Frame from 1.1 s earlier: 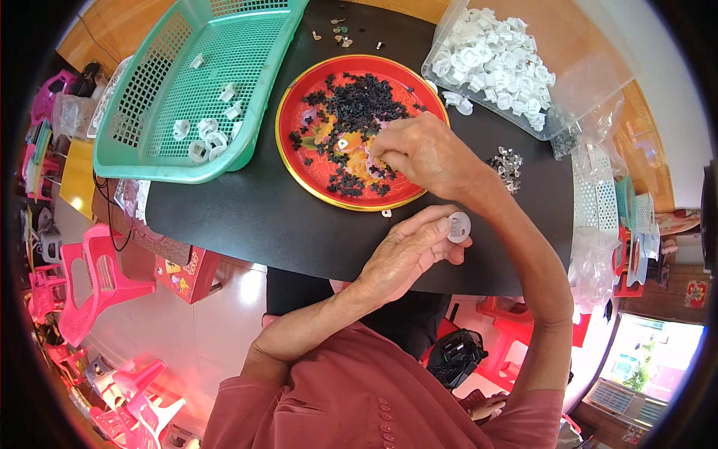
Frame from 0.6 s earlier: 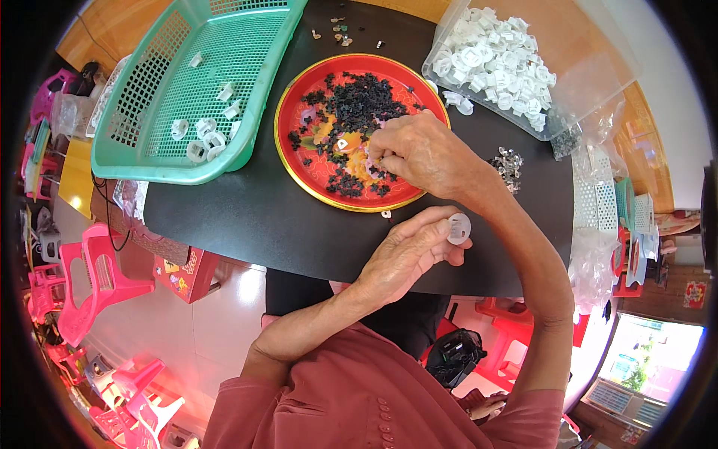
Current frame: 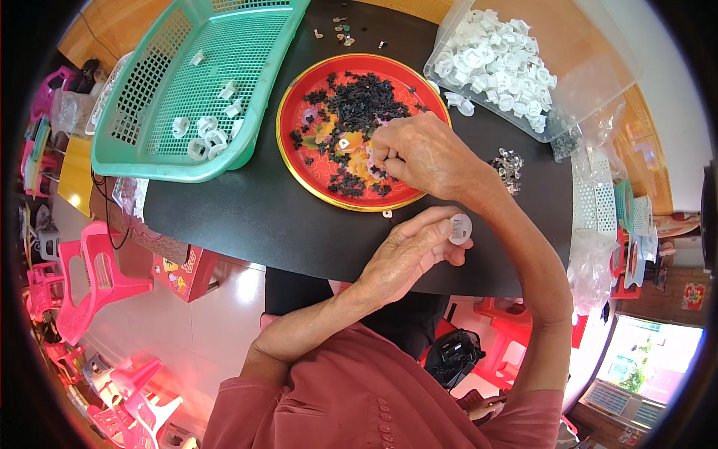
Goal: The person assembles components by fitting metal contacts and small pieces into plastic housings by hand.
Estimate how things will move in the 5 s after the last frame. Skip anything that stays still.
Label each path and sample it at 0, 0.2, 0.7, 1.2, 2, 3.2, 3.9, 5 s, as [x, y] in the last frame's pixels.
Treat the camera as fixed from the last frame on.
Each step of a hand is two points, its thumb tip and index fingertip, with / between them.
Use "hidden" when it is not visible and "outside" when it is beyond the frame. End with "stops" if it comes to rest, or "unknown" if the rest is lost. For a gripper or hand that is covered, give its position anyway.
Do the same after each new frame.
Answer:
small black plastic piece: hidden hidden hidden hidden [399, 153] [456, 212] stops
left hand: [444, 221]/[463, 214] [444, 222]/[464, 215] [444, 221]/[463, 214] [441, 217]/[462, 214] [433, 215]/[457, 211] [430, 209]/[454, 208] stops
right hand: [391, 159]/[387, 155] [389, 160]/[387, 157] [388, 164]/[384, 158] [386, 159]/[381, 157] [414, 155]/[408, 149] [470, 213]/[466, 202] [470, 212]/[472, 207] [468, 214]/[475, 207]

